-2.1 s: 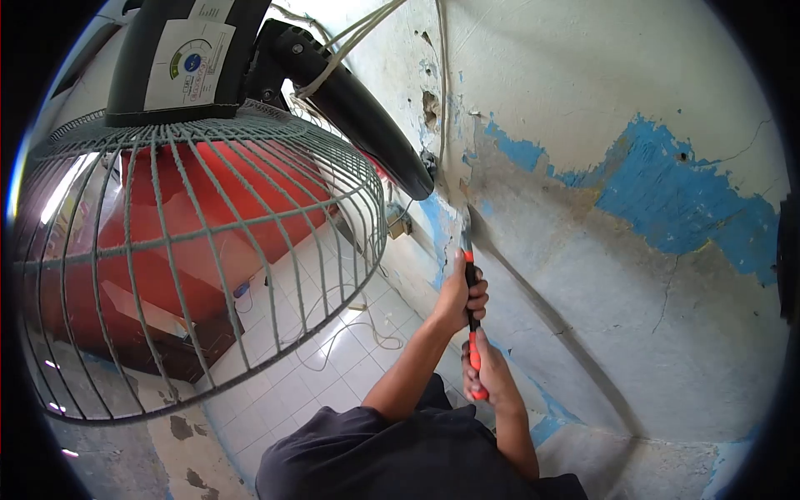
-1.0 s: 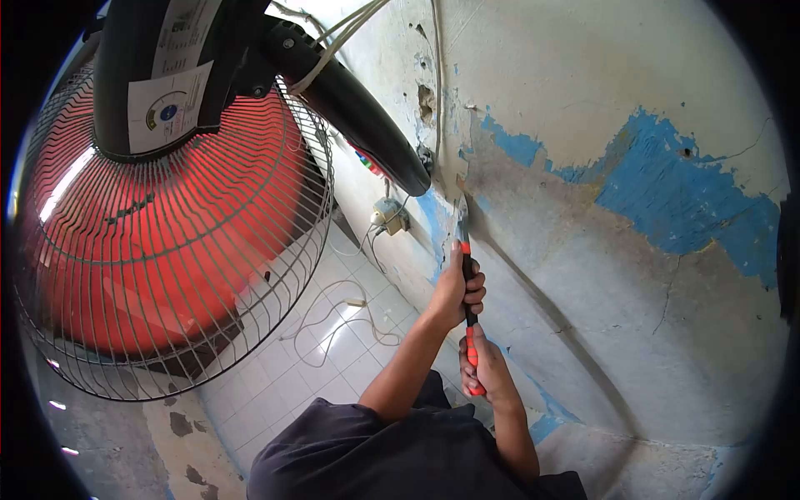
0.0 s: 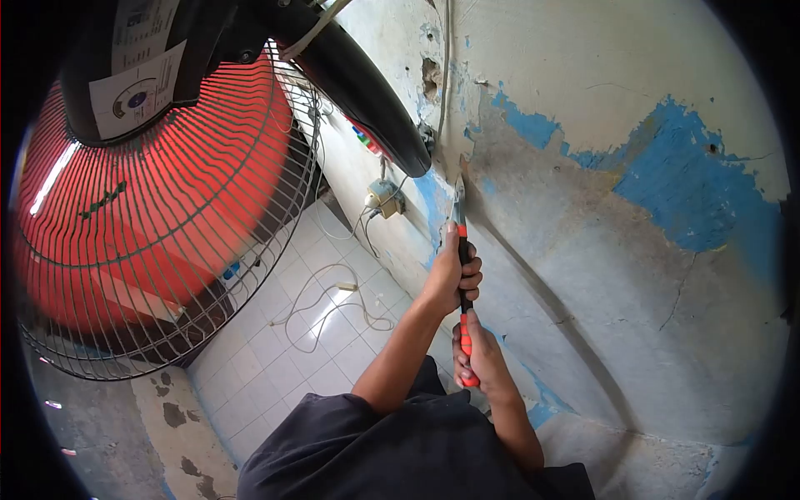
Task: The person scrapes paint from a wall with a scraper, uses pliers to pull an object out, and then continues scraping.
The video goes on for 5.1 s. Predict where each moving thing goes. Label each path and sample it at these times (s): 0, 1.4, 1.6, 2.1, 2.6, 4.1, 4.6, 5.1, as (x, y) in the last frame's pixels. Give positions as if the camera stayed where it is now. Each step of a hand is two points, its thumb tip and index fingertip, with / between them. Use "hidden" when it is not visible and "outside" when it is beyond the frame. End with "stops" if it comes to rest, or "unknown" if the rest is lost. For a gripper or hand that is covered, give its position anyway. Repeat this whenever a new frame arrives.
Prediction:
paint scraper with orange and black handle: (465, 278) (476, 282) (479, 280) (477, 273) (470, 264) (458, 260) (457, 255) (456, 264)
left hand: (452, 225)/(471, 256) (462, 221)/(480, 259) (464, 224)/(485, 261) (461, 221)/(484, 255) (452, 208)/(477, 240) (460, 220)/(465, 260) (462, 215)/(464, 256) (464, 223)/(463, 262)
right hand: (476, 313)/(456, 341) (486, 321)/(462, 348) (491, 323)/(468, 350) (495, 314)/(476, 345) (491, 302)/(470, 331) (462, 299)/(440, 326) (459, 296)/(439, 323) (455, 299)/(437, 326)

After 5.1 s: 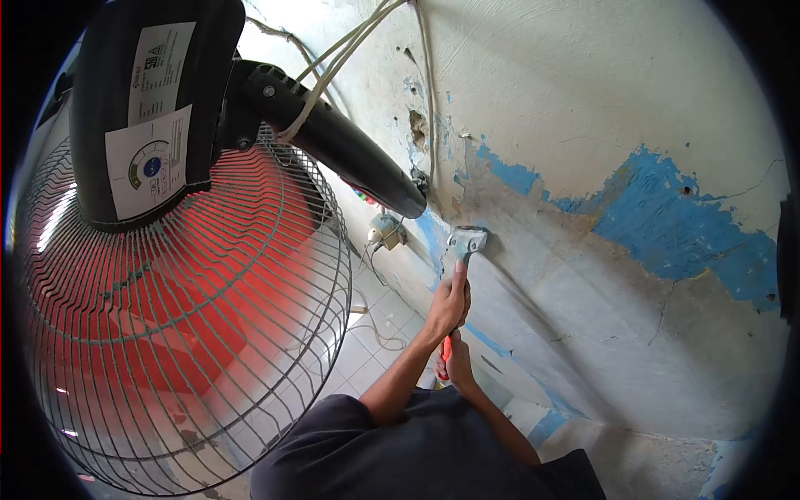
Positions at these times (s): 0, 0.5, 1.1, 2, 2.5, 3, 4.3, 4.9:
paint scraper with orange and black handle: (456, 296) (454, 287) (459, 269) (452, 282) (452, 290) (451, 280) (454, 287) (456, 288)
left hand: (460, 260)/(462, 296) (458, 255)/(461, 293) (460, 239)/(465, 276) (458, 250)/(458, 285) (459, 260)/(458, 293) (457, 248)/(458, 285) (461, 256)/(464, 293) (464, 256)/(465, 291)

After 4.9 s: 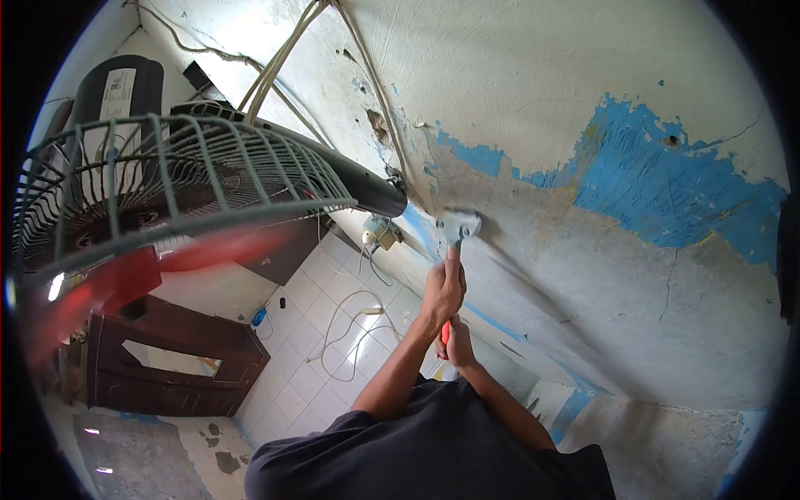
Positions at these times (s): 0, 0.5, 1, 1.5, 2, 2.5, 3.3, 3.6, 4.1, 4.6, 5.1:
left hand: (450, 249)/(458, 284) (446, 247)/(456, 284) (441, 251)/(450, 285) (440, 249)/(454, 286) (445, 263)/(456, 292) (448, 264)/(458, 292) (435, 247)/(449, 278) (441, 263)/(451, 292) (446, 268)/(454, 296) (440, 259)/(448, 293) (440, 257)/(449, 289)
right hand: (456, 311)/(441, 339) (455, 310)/(439, 336) (452, 313)/(438, 339) (456, 311)/(444, 337) (461, 319)/(449, 341) (457, 321)/(451, 341) (438, 318)/(443, 330) (436, 332)/(440, 345) (439, 328)/(443, 340) (434, 328)/(436, 341) (434, 320)/(438, 335)

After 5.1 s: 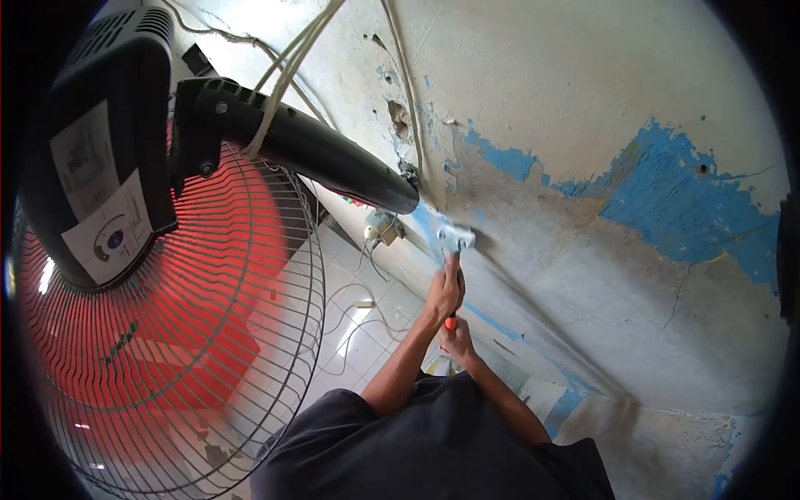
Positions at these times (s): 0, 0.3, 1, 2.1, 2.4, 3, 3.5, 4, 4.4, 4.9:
left hand: (449, 256)/(456, 289) (446, 258)/(454, 294) (448, 260)/(455, 296) (447, 258)/(454, 295) (447, 254)/(455, 289) (450, 257)/(453, 294) (447, 250)/(453, 287) (451, 260)/(455, 295) (447, 259)/(454, 295) (433, 243)/(447, 278)

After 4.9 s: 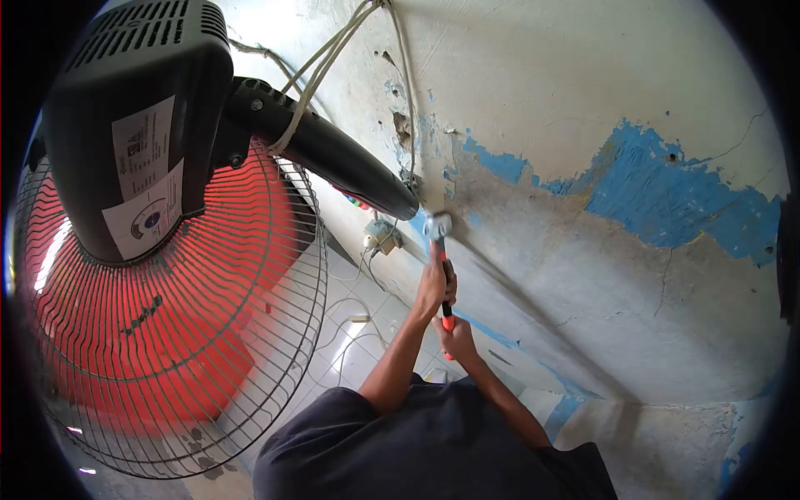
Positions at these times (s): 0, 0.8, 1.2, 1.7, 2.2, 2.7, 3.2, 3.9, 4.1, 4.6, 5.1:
paint scraper with orange and black handle: (445, 278) (454, 290) (452, 278) (448, 289) (448, 290) (445, 272) (450, 256) (456, 254) (454, 276) (450, 281) (449, 259)
left hand: (432, 247)/(445, 281) (447, 275)/(461, 290) (445, 272)/(458, 289) (441, 277)/(453, 296) (442, 276)/(452, 298) (439, 261)/(451, 288) (448, 245)/(460, 272) (452, 243)/(465, 271) (451, 264)/(460, 288) (446, 261)/(456, 290) (445, 242)/(457, 276)
right hand: (434, 321)/(441, 336) (441, 324)/(444, 337) (439, 316)/(441, 323) (433, 325)/(435, 337) (430, 324)/(432, 338) (426, 314)/(428, 327) (426, 308)/(426, 312) (436, 304)/(439, 292) (433, 318)/(434, 313) (429, 321)/(433, 323) (432, 312)/(429, 311)

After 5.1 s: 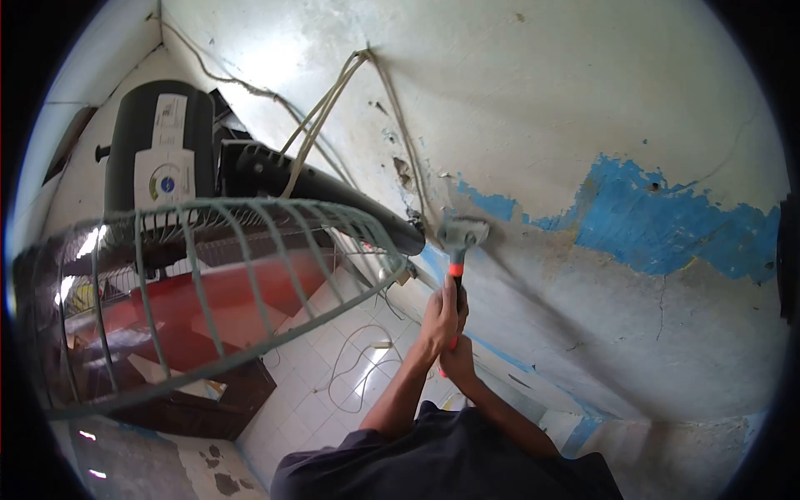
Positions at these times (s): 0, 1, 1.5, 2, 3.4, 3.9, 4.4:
paint scraper with orange and black handle: (455, 291) (455, 300) (456, 298) (453, 274) (459, 269) (470, 321) (463, 315)
left hand: (447, 277)/(460, 308) (448, 286)/(461, 312) (446, 282)/(462, 311) (443, 258)/(460, 293) (445, 252)/(469, 284) (464, 305)/(476, 332) (457, 298)/(466, 326)
right hand: (441, 341)/(439, 340) (441, 345)/(441, 347) (444, 344)/(446, 350) (440, 329)/(441, 341) (449, 333)/(454, 334) (451, 379)/(452, 387) (441, 366)/(446, 377)

